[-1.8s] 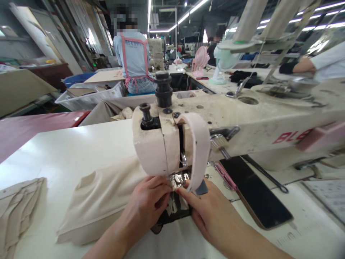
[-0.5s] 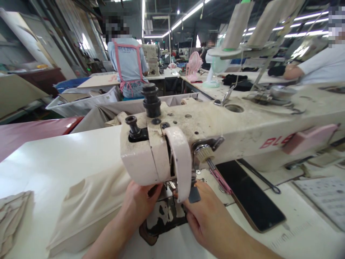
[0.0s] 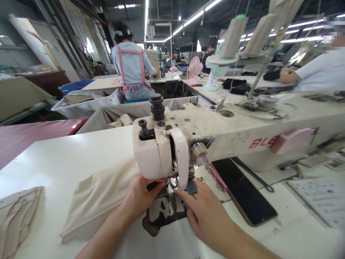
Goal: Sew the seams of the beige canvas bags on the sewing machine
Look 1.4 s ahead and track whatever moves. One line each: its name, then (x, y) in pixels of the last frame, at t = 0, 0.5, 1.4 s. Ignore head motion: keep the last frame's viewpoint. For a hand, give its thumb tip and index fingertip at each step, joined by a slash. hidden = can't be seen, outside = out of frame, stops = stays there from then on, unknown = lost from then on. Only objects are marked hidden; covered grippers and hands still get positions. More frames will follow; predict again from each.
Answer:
beige canvas bag: (101, 199) (108, 208) (153, 237)
left hand: (159, 180)/(161, 184) (131, 213)/(128, 216) outside
right hand: (192, 206)/(175, 197) (193, 204)/(176, 196) outside

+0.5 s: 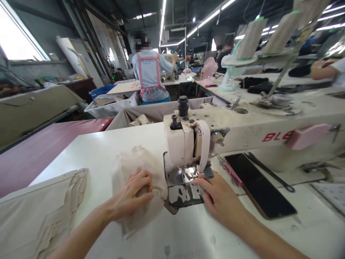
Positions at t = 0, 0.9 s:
beige canvas bag: (137, 186) (177, 205)
left hand: (155, 193)/(152, 194) (176, 223)/(186, 222)
right hand: (207, 193)/(192, 184) (188, 231)/(180, 232)

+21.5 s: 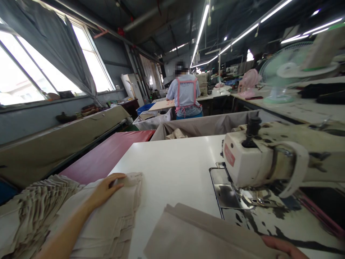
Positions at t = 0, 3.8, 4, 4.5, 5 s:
flat beige canvas bag piece: hidden (215, 232) (218, 225) (220, 217) (210, 214)
left hand: (127, 180)/(127, 177) (240, 211)/(237, 213) (237, 201)/(238, 198) unknown

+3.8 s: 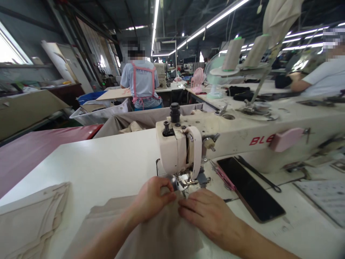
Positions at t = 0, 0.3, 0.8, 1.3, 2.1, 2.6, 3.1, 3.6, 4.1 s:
flat beige canvas bag piece: (146, 232) (153, 220) (153, 213) (145, 212) (138, 213) (139, 212) (140, 210) (137, 209) (137, 212)
left hand: (174, 197)/(171, 200) (175, 187)/(176, 184) unknown
right hand: (188, 216)/(180, 216) (185, 200)/(181, 204) (187, 191)/(180, 197) (186, 193)/(178, 196) (186, 215)/(179, 216) (185, 219)/(184, 228) (186, 224)/(191, 242) (201, 236)/(199, 231) (198, 218)/(189, 208)

